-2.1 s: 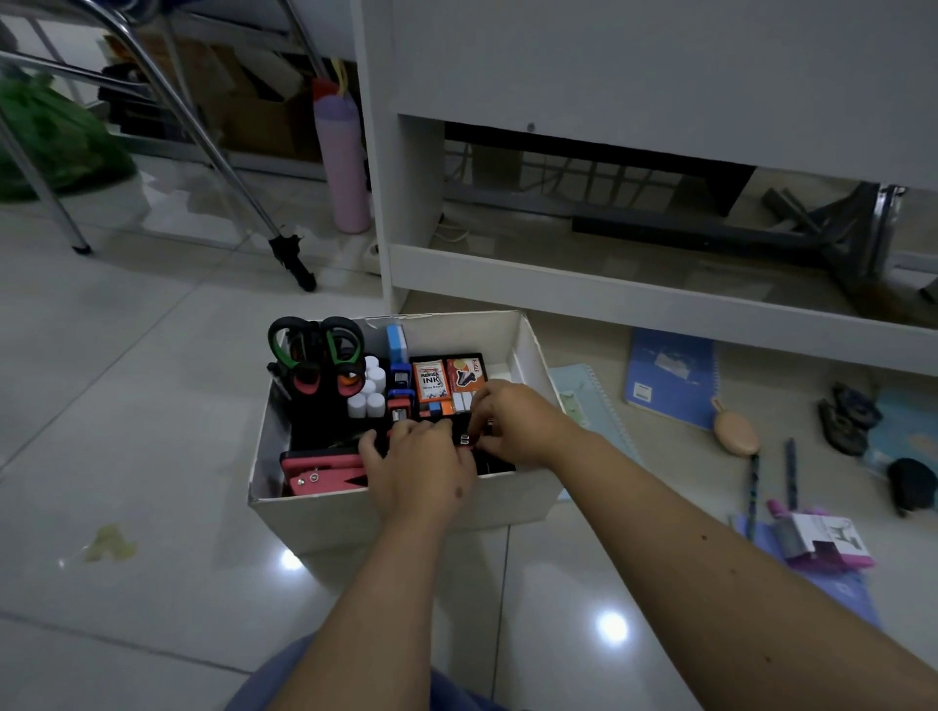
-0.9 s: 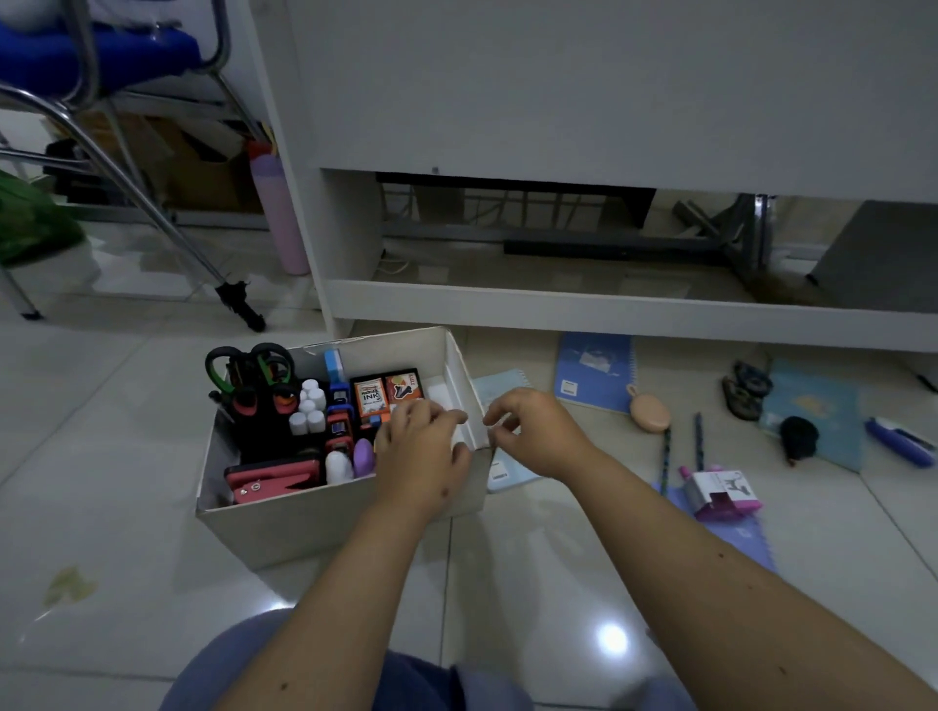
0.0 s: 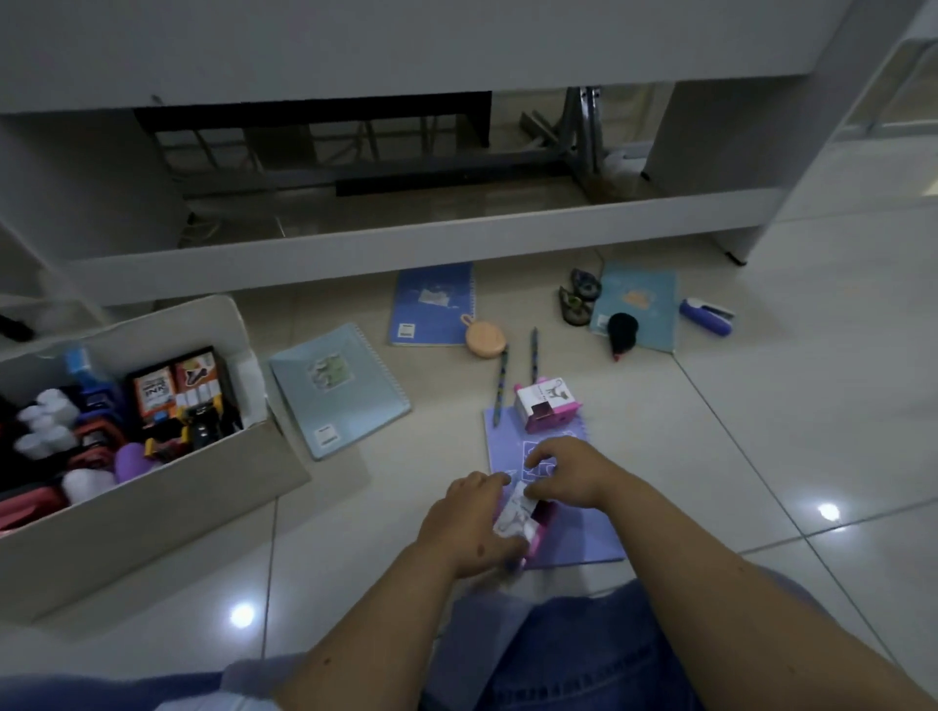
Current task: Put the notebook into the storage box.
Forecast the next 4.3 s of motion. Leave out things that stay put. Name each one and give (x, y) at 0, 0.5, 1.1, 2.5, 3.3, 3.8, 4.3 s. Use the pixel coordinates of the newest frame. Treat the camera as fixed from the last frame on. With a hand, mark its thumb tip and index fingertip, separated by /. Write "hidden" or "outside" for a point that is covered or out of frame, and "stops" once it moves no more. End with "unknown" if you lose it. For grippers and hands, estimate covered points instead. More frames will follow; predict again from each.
purple spiral notebook: (554, 491) (554, 491) (564, 483) (358, 368) (330, 351) (363, 362) (361, 344)
light blue spiral notebook: (339, 388) (339, 388) (339, 388) (339, 388) (355, 353) (379, 360) (376, 356)
left hand: (524, 538)/(511, 473) (513, 444)/(495, 423) (528, 459)/(511, 439) (389, 405)/(388, 336) (368, 360)/(363, 318) (384, 337)/(367, 314) (381, 352)/(372, 315)
right hand: (528, 485)/(528, 463) (536, 415)/(539, 425) (591, 441)/(595, 444) (358, 341)/(366, 337) (397, 388)/(393, 381) (383, 371)/(370, 365) (404, 364)/(418, 328)

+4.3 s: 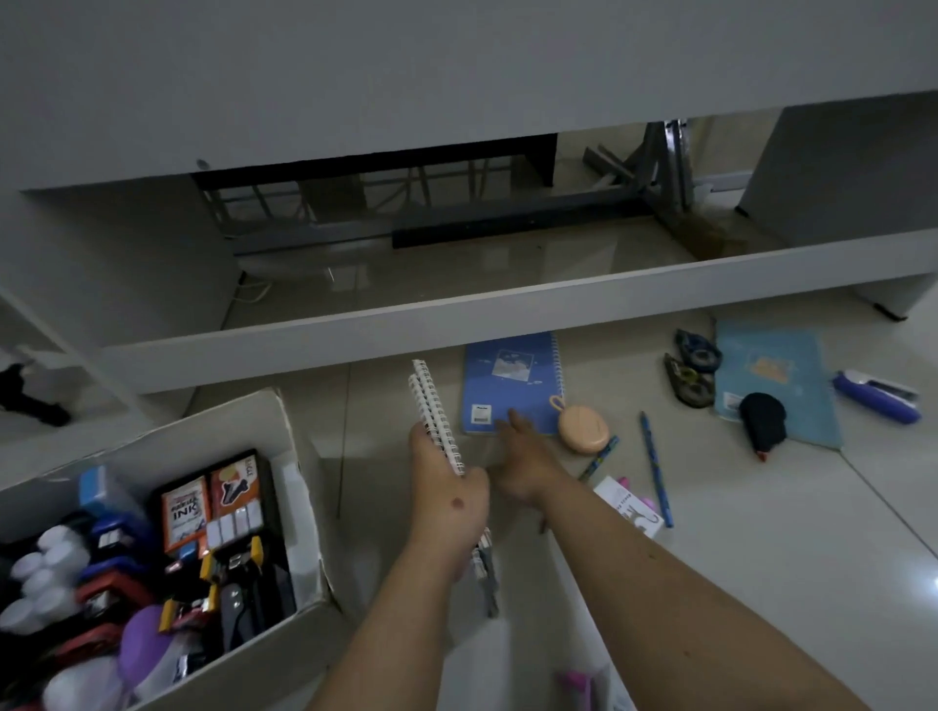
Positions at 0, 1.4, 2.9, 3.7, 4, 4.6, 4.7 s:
purple spiral notebook: (451, 484) (471, 485) (754, 402) (728, 399) (685, 380) (715, 375) (744, 374)
light blue spiral notebook: (456, 469) (473, 467) (731, 386) (742, 335) (685, 335) (706, 333) (731, 326)
dark blue spiral notebook: (511, 381) (513, 422) (848, 411) (765, 439) (734, 434) (754, 440) (779, 441)
teal spiral notebook: (774, 381) (774, 381) (774, 381) (774, 381) (775, 377) (829, 362) (826, 363)
left hand: (467, 471)/(452, 417) (485, 473)/(476, 422) (777, 438)/(771, 400) (755, 401)/(734, 379) (708, 404)/(699, 387) (740, 403)/(731, 395) (769, 398)/(759, 393)
right hand: (483, 465)/(497, 414) (552, 465)/(541, 445) (853, 476)/(885, 415) (829, 434)/(836, 430) (796, 430)/(830, 433) (895, 425)/(895, 400) (911, 446)/(902, 416)

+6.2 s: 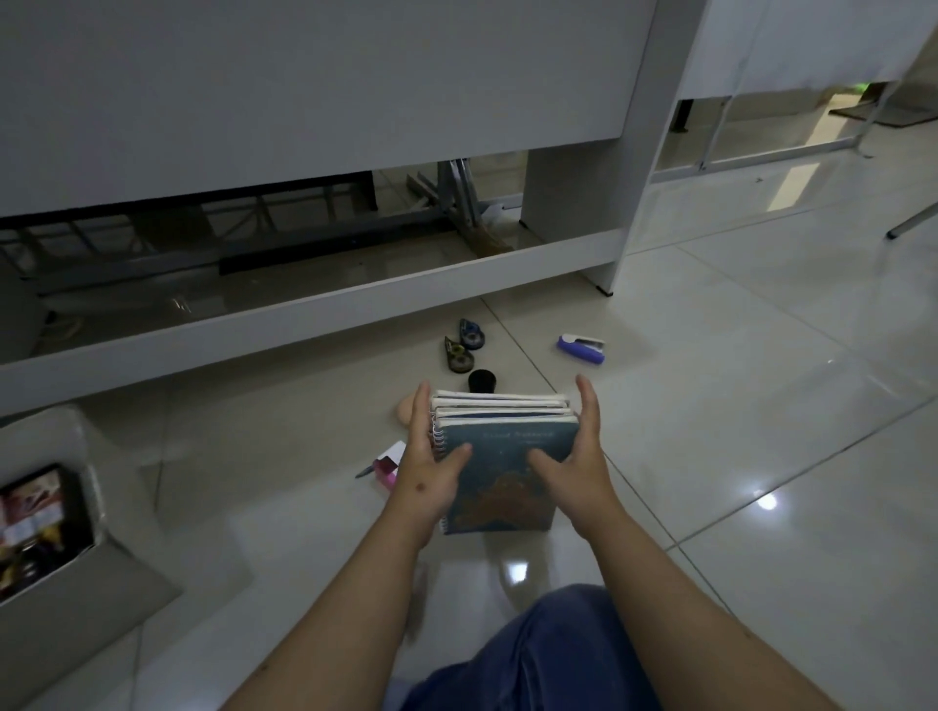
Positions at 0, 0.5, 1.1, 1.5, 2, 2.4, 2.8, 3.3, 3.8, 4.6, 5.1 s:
purple spiral notebook: (498, 396) (498, 398) (434, 366) (275, 450) (286, 508) (294, 505) (301, 502) (296, 492) (170, 408) (21, 447) (27, 455)
light blue spiral notebook: (500, 403) (498, 404) (441, 366) (276, 448) (277, 470) (287, 468) (295, 461) (292, 459) (174, 359) outside (4, 404)
dark blue spiral notebook: (503, 412) (500, 410) (449, 367) (282, 443) (279, 462) (289, 459) (295, 452) (293, 450) (182, 350) (10, 377) (15, 394)
teal spiral notebook: (501, 472) (498, 464) (456, 451) (310, 418) (274, 451) (287, 446) (296, 445) (295, 441) (193, 339) (26, 367) (29, 385)
left hand: (468, 440)/(432, 375) (447, 441)/(438, 398) (424, 413)/(408, 396) (246, 395)/(213, 394) (219, 451)/(181, 475) (208, 456)/(192, 447) (200, 456)/(198, 439) (216, 437)/(235, 462) (169, 378)/(133, 353) outside outside
right hand: (523, 449)/(568, 373) (518, 452)/(541, 410) (467, 443)/(504, 371) (318, 547)/(301, 441) (344, 490)/(320, 445) (356, 500)/(341, 457) (348, 493)/(344, 448) (346, 493)/(339, 460) (228, 423)/(248, 406) (21, 451)/(55, 432) (14, 473)/(47, 433)

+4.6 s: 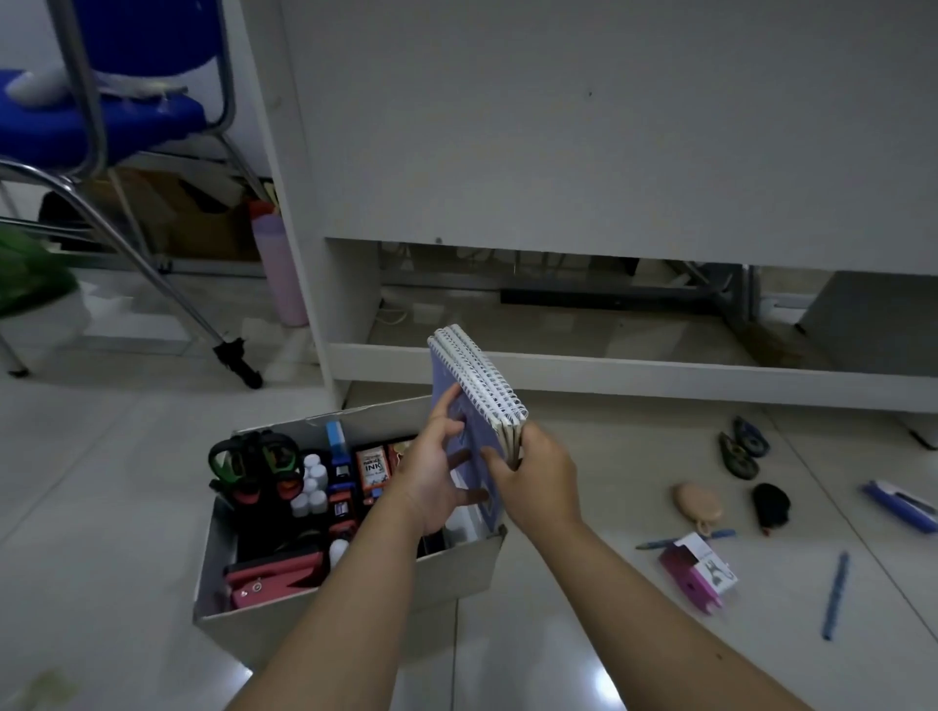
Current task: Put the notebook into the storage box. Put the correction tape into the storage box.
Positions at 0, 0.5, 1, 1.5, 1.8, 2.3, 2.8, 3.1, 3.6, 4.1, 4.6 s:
purple spiral notebook: (463, 432) (456, 437) (453, 430) (446, 438) (446, 438) (443, 446) (435, 434) stops
light blue spiral notebook: (473, 384) (464, 396) (462, 391) (462, 440) (461, 435) (459, 439) (454, 426) stops
dark blue spiral notebook: (482, 380) (473, 391) (470, 388) (470, 437) (469, 432) (468, 436) (464, 425) stops
teal spiral notebook: (491, 375) (480, 387) (478, 385) (477, 433) (477, 427) (476, 432) (472, 424) stops
black correction tape: (769, 506) (769, 506) (769, 506) (769, 506) (769, 506) (769, 506) (769, 506) (769, 506) (769, 506) (765, 505) (741, 476)
left hand: (460, 426)/(468, 380) (459, 439)/(458, 396) (466, 416)/(461, 391) (487, 480)/(467, 446) (490, 472)/(465, 437) (486, 490)/(468, 460) (522, 492)/(512, 453) (617, 492)/(612, 461) (745, 500)/(742, 480) (744, 500)/(742, 480) (747, 470)/(706, 441)
right hand: (487, 442)/(502, 433) (473, 456)/(489, 430) (457, 468)/(485, 459) (464, 500)/(481, 437) (470, 506)/(482, 437) (473, 508)/(489, 443) (523, 506)/(550, 439) (623, 504)/(654, 442) (775, 522)/(775, 492) (771, 526)/(751, 480) (748, 476)/(746, 488)

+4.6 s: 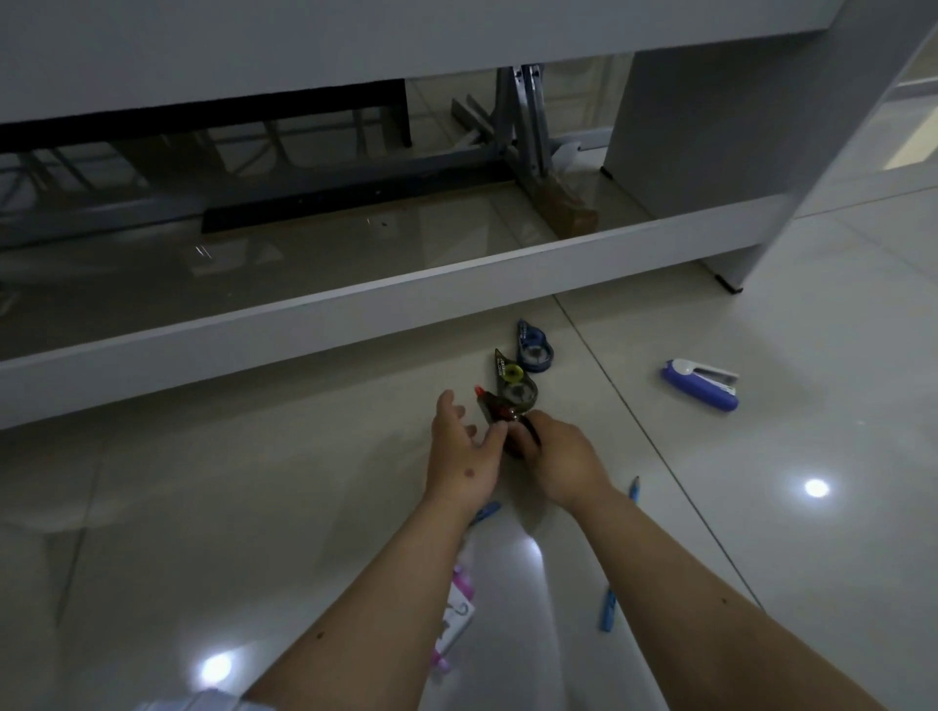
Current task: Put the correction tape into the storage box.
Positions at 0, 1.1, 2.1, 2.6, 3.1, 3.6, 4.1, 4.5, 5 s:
black correction tape: (506, 419) (392, 481) outside outside outside hidden hidden hidden hidden
yellow-green correction tape: (514, 383) (471, 463) outside outside outside outside outside outside outside
left hand: (501, 417)/(455, 384) (393, 445)/(389, 441) outside outside outside outside outside outside outside
right hand: (509, 420)/(518, 432) (471, 479)/(479, 477) outside outside outside outside outside outside outside

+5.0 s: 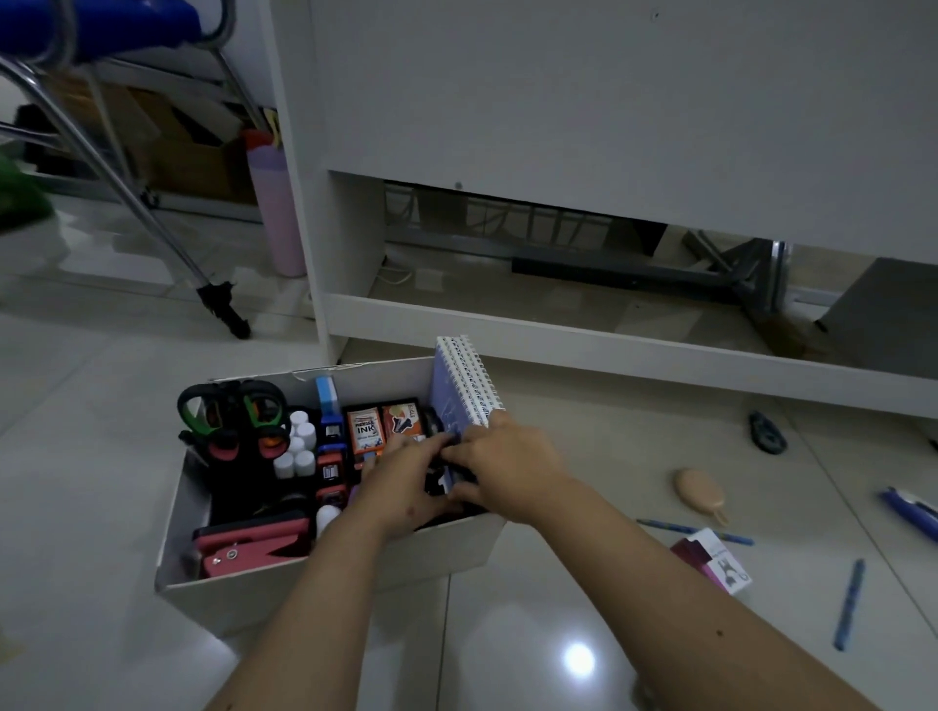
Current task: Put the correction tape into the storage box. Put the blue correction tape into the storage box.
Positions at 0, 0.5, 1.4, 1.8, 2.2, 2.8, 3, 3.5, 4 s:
left hand: (470, 498)/(462, 428) (437, 470)/(441, 438) (464, 506)/(451, 449) (462, 483)/(440, 429) (459, 508)/(442, 420) (454, 461)/(439, 432) (427, 425)/(426, 400) (697, 456)/(697, 425) (760, 462)/(760, 433)
right hand: (444, 473)/(439, 441) (454, 464)/(453, 458) (496, 427)/(487, 404) (540, 471)/(532, 446) (541, 480)/(532, 461) (519, 494)/(498, 473) (533, 504)/(518, 482) (722, 484)/(707, 462) (763, 471)/(770, 443)

